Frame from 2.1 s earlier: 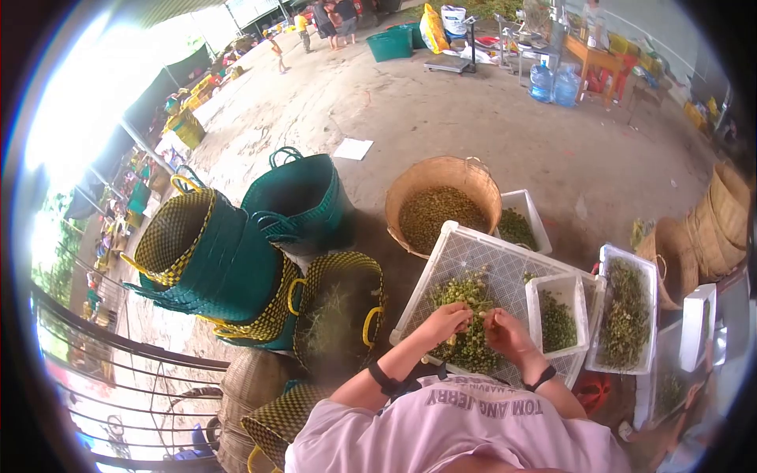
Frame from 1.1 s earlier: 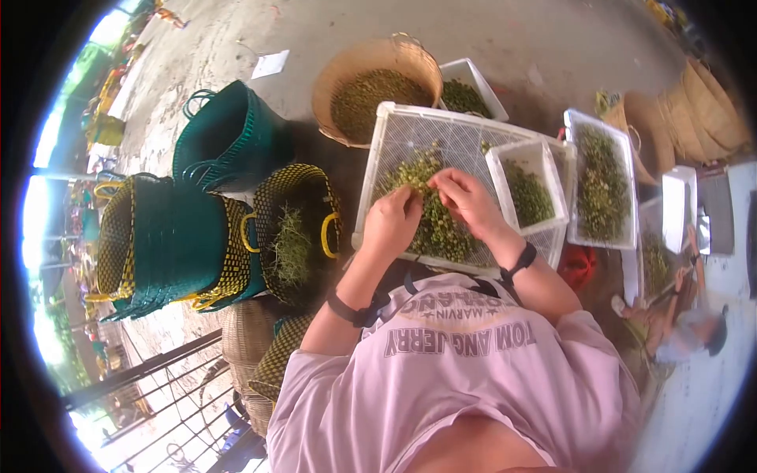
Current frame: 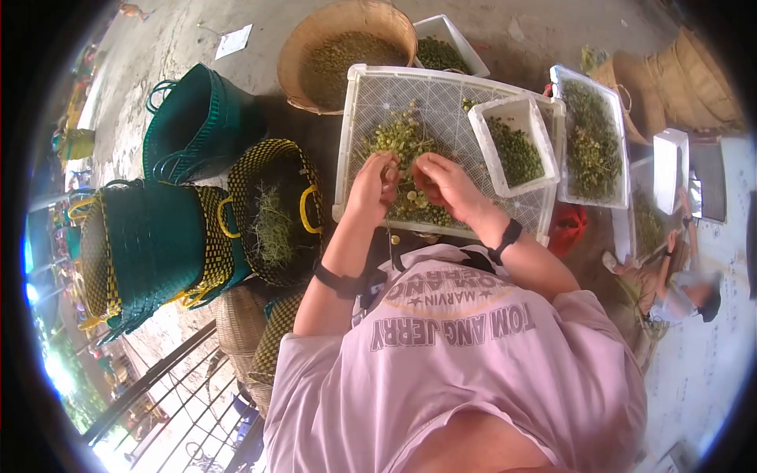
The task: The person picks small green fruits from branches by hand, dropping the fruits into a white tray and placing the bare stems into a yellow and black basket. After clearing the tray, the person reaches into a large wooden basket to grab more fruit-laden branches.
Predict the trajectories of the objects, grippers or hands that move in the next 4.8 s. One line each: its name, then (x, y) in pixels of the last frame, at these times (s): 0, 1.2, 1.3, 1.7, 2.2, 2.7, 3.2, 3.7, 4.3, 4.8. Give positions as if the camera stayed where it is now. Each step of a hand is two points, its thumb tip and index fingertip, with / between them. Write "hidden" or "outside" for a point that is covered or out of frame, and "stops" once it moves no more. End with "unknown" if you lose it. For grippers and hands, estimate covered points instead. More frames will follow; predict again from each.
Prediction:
fruit branch with thin green stem: (392, 189) (402, 187) (402, 184) (398, 175) (412, 166) (414, 167) (403, 163) (323, 137) (260, 121) (242, 136)
left hand: (387, 153)/(391, 160) (402, 145)/(406, 147) (398, 140)/(402, 142) (388, 125)/(396, 125) (421, 171)/(417, 183) (417, 174)/(414, 179) (401, 157)/(405, 168) unknown
right hand: (423, 162)/(416, 172) (433, 155)/(427, 174) (445, 156)/(441, 177) (434, 161)/(416, 179) (430, 152)/(422, 163) (424, 154)/(416, 161) (452, 136)/(439, 149) (388, 150)/(379, 166) (294, 135)/(289, 149) (282, 119)/(278, 126)

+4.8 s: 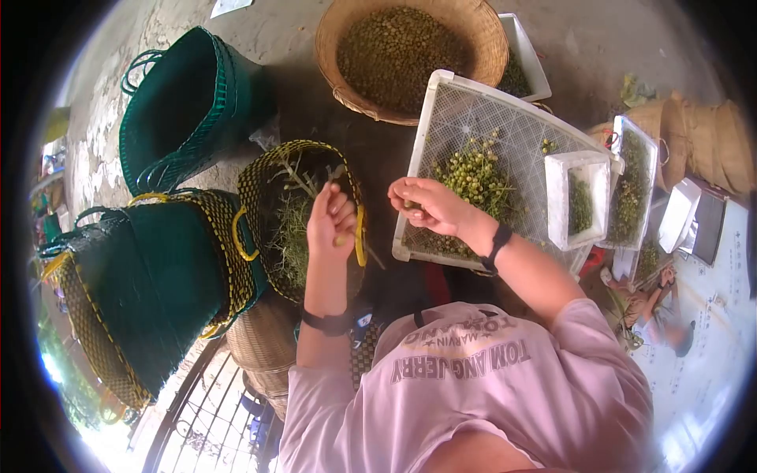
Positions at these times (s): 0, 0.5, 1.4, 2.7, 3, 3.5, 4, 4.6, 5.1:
fruit branch with thin green stem: (319, 193) (304, 155) (293, 218) hidden hidden hidden hidden hidden hidden
branch with pale yellow-green fruits: hidden hidden hidden hidden hidden (512, 180) (542, 194) (590, 245) (599, 274)
left hand: (328, 185)/(334, 191) (320, 157)/(330, 161) (297, 242)/(278, 241) (490, 193)/(476, 178) (466, 194)/(454, 178) (515, 179)/(505, 179) (538, 194)/(538, 188) (580, 251)/(570, 248) (596, 278)/(585, 279)
right hand: (402, 185)/(394, 194) (345, 200)/(348, 207) (408, 54)/(410, 55) (506, 210)/(510, 206) (497, 174)/(503, 174) (508, 203)/(515, 196) (552, 213)/(539, 208) (604, 257)/(593, 263) (616, 272)/(605, 270)

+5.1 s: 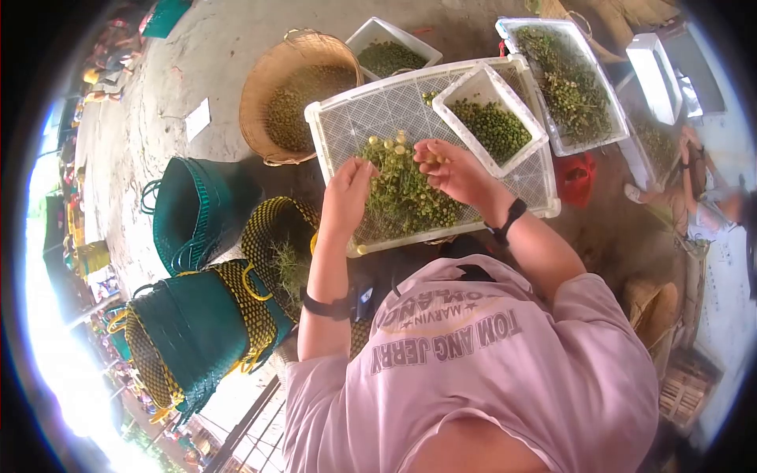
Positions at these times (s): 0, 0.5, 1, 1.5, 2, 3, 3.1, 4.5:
branch with pale yellow-green fruits: (383, 158) (383, 170) (374, 185) (383, 196) (366, 215) (369, 181) (367, 169) (390, 196)
left hand: (366, 164)/(371, 173) (369, 187)/(375, 195) (363, 193)/(371, 202) (377, 205)/(385, 210) (358, 215)/(366, 230) (364, 161)/(363, 144) (377, 159)/(363, 142) (396, 195)/(385, 220)
right hand: (433, 143)/(420, 152) (426, 132)/(409, 145) (425, 151)/(419, 165) (405, 162)/(393, 170) (407, 161)/(393, 182) (390, 199)/(387, 203) (395, 189)/(392, 192) (398, 170)/(382, 183)

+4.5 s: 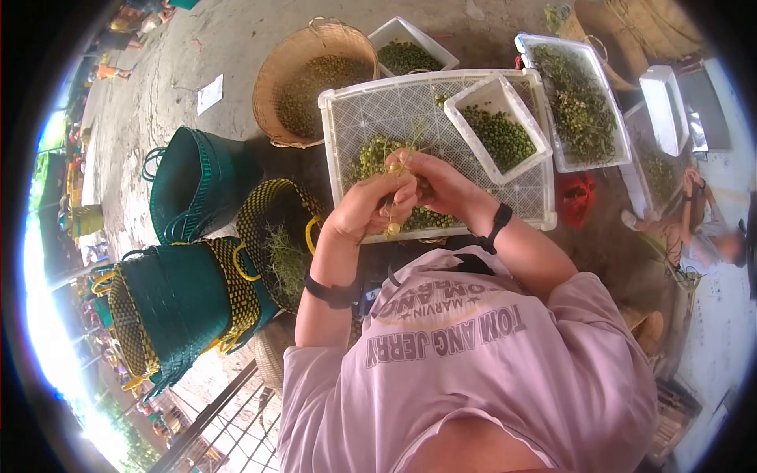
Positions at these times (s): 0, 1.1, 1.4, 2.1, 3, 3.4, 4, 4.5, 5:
branch with pale yellow-green fruits: (397, 175) (357, 166) (329, 159) (272, 137) (231, 163) (265, 238) hidden hidden hidden
left hand: (405, 173)/(391, 196) (354, 144)/(365, 155) (330, 144)/(341, 153) (285, 135)/(292, 143) (235, 158)/(237, 160) (266, 245)/(253, 250) (351, 212)/(350, 210) (373, 181)/(365, 178) (368, 163)/(365, 162)
right hand: (409, 153)/(391, 164) (397, 165)/(390, 177) (377, 164)/(376, 170) (320, 144)/(316, 149) (292, 167)/(291, 173) (285, 84)/(288, 89) (346, 130)/(349, 133) (389, 170)/(388, 159) (428, 180)/(432, 166)

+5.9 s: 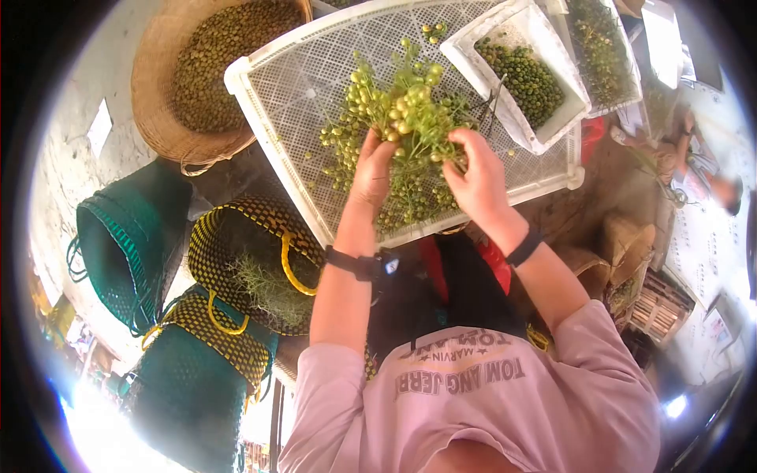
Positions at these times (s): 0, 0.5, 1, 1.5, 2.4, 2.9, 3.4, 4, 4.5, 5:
branch with green fruits: hidden hidden hidden (457, 155) (411, 163) (429, 143) (491, 171) (576, 271) (566, 354) (538, 354)
left hand: (388, 136)/(384, 117) (327, 152)/(324, 146) (367, 169)/(355, 159) (374, 176)/(370, 174) (393, 149)/(394, 156) (411, 163)/(409, 172) (489, 233)/(470, 235) (574, 332)/(553, 329) (556, 391)/(535, 389) (507, 408)/(487, 360)
right hand: (445, 160)/(451, 135) (416, 197)/(418, 172) (397, 161)/(398, 147) (467, 147)/(470, 144) (412, 217)/(422, 213) (459, 196)/(460, 187) (503, 215)/(489, 203) (569, 290)/(550, 274) (562, 347)/(558, 340) (613, 321)/(597, 332)

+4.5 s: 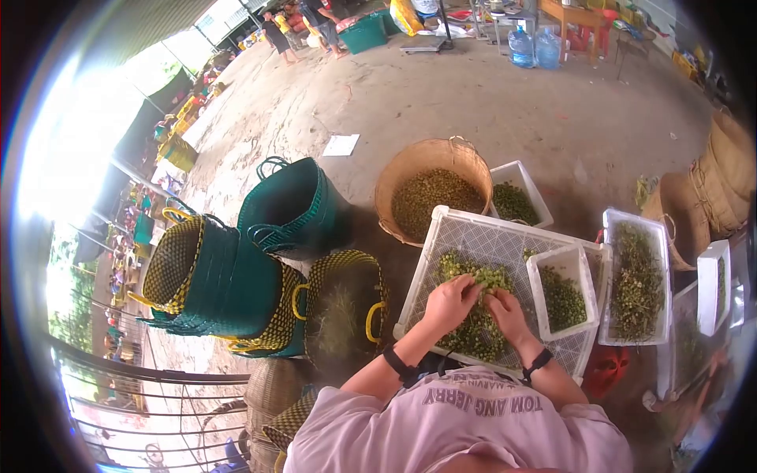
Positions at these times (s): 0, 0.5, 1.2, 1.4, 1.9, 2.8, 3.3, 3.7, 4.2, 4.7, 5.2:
dense cluster of yellowish fruits: hidden hidden hidden hidden hidden (473, 270) (473, 270) (469, 272) (465, 273) (470, 290) (458, 276)
left hand: (477, 288)/(471, 287) (462, 271)/(463, 275) (463, 282)/(467, 284) (462, 282)/(467, 287) (455, 281)/(460, 288) (467, 299)/(468, 303) (493, 313)/(488, 310) (465, 286)/(461, 287) (458, 278)/(455, 280) (457, 288)/(454, 287) (452, 281)/(449, 279)
right hand: (487, 298)/(487, 303) (508, 292)/(501, 296) (510, 278)/(499, 283) (514, 284)/(505, 289) (505, 286)/(497, 295) (484, 317)/(479, 321) (514, 362)/(510, 364) (498, 345)/(492, 347) (486, 295)/(480, 293) (485, 286)/(477, 284) (494, 300)/(489, 299)

